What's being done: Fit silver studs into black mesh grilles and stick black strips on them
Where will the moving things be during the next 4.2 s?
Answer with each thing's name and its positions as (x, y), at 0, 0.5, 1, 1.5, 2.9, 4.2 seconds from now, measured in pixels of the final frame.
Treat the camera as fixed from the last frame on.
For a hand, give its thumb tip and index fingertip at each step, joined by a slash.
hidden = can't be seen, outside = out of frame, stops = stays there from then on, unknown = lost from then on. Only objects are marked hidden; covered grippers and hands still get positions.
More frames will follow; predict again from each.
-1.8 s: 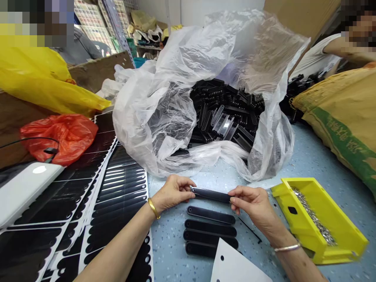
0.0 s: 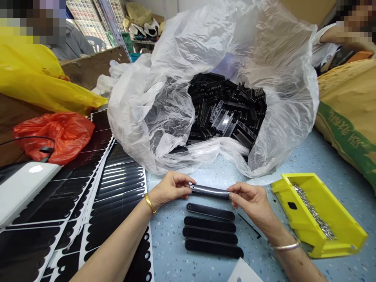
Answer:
right hand: (228, 193)/(227, 193) (226, 194)/(226, 194) (226, 194)/(228, 193) (227, 194)/(229, 193) (227, 195)/(229, 193) (237, 192)/(239, 190)

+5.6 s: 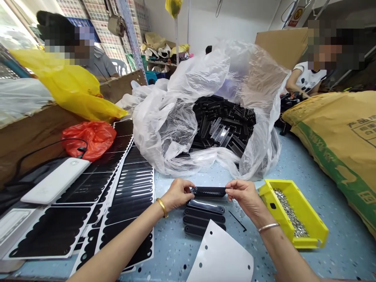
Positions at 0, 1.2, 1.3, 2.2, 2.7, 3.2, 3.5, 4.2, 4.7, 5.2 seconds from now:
right hand: (226, 190)/(227, 189) (218, 195)/(221, 194) stops

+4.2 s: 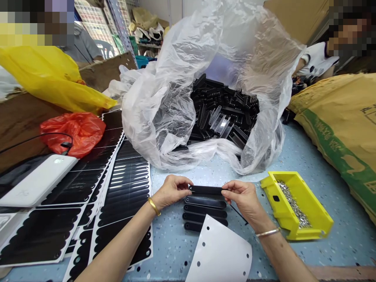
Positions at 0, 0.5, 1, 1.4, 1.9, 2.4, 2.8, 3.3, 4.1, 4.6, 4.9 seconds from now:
left hand: (191, 193)/(194, 188) (192, 193)/(194, 187) (192, 192)/(194, 188) (192, 186)/(193, 185) (194, 184)/(193, 190) (193, 188)/(195, 188) (194, 189)/(195, 190) (193, 193)/(197, 188) stops

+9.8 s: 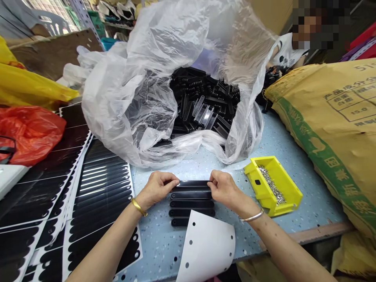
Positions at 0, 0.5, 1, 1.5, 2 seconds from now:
left hand: (179, 181)/(179, 186) (180, 181)/(179, 187) (180, 181)/(179, 187) (180, 181)/(179, 187) (184, 177)/(182, 179)

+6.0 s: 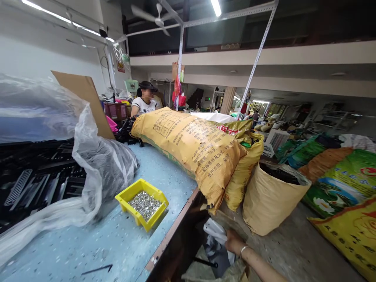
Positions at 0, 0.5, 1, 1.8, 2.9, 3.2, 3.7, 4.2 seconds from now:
white backing sheet with black dots: (216, 233) (213, 251) outside hidden hidden hidden hidden hidden
brown woven waste sack: (211, 268) (210, 272) (206, 279) hidden hidden hidden hidden hidden

